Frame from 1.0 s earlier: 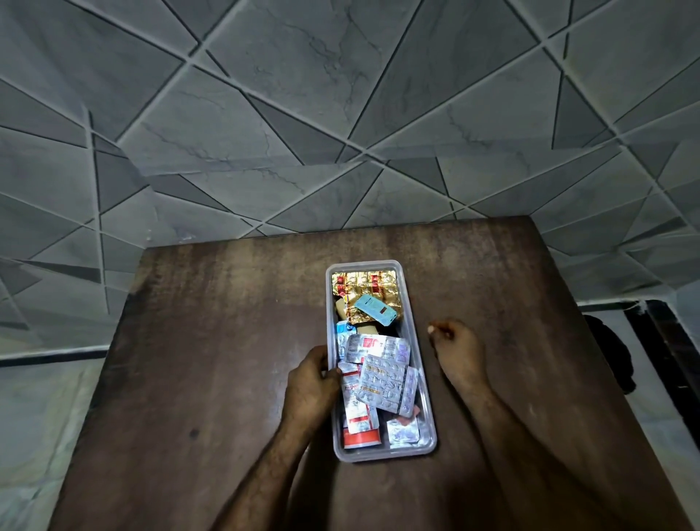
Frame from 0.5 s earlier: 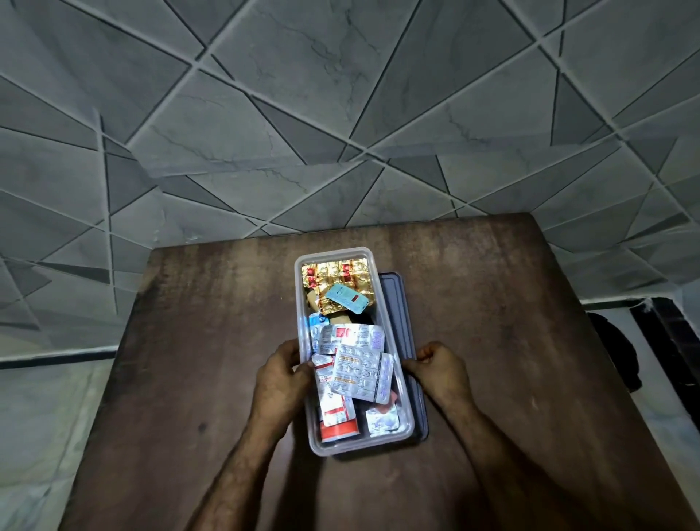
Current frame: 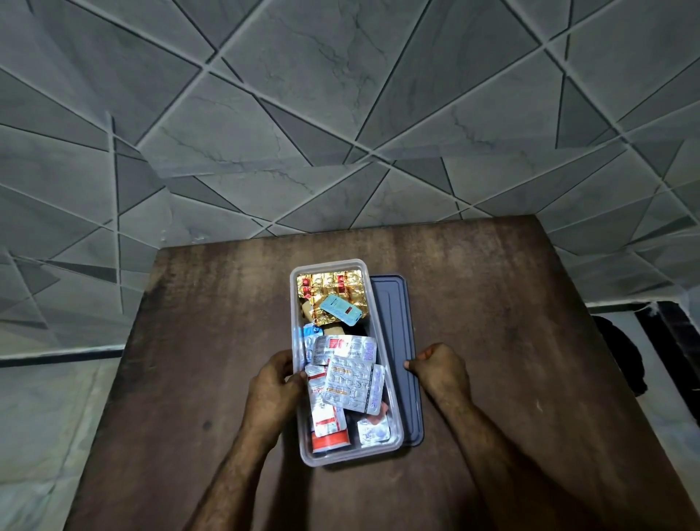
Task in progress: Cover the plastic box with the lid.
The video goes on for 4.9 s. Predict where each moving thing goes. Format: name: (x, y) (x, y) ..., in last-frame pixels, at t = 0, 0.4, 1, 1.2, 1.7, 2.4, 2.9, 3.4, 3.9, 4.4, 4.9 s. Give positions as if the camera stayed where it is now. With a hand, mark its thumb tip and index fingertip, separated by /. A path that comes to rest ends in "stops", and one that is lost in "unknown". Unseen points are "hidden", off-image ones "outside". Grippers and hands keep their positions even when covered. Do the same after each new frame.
clear plastic box of medicines: (343, 361) (346, 363) (369, 357) (377, 353) (374, 353) (374, 353) hidden hidden hidden hidden hidden
blue-grey plastic lid: (396, 353) (403, 352) (456, 325) (457, 319) (400, 300) (379, 340) (378, 348) (377, 347) (377, 347) (377, 349) (376, 353)
left hand: (307, 368)/(306, 352) (309, 369)/(308, 353) (332, 362)/(329, 343) (341, 360)/(340, 340) (355, 324)/(359, 325) (344, 340)/(340, 332) (340, 359)/(331, 346) (340, 358)/(337, 359) (337, 351)/(337, 354) (335, 267)/(337, 280) (338, 256)/(334, 266)
right hand: (401, 357)/(417, 368) (416, 355)/(426, 369) (471, 304)/(482, 297) (466, 299)/(473, 289) (379, 330)/(385, 309) (420, 338)/(429, 320) (411, 353)/(414, 337) (407, 349)/(413, 355) (409, 345)/(414, 351) (399, 260)/(407, 275) (397, 251)/(399, 265)

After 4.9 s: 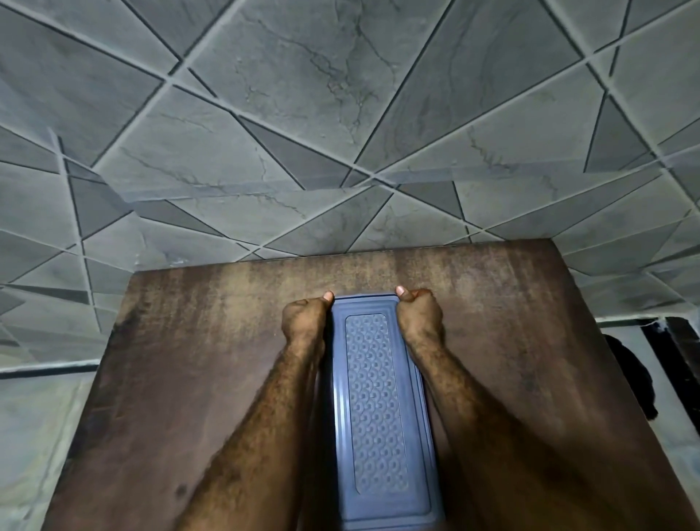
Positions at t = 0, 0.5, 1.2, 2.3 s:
blue-grey plastic lid: (376, 405) (376, 412) (378, 420) (378, 427)
left hand: (334, 292)/(329, 302) (330, 366)/(332, 370) (341, 502)/(332, 481) (346, 523)/(324, 493)
right hand: (401, 285)/(402, 299) (406, 349)/(404, 357) (424, 452)/(425, 448) (422, 492)/(434, 489)

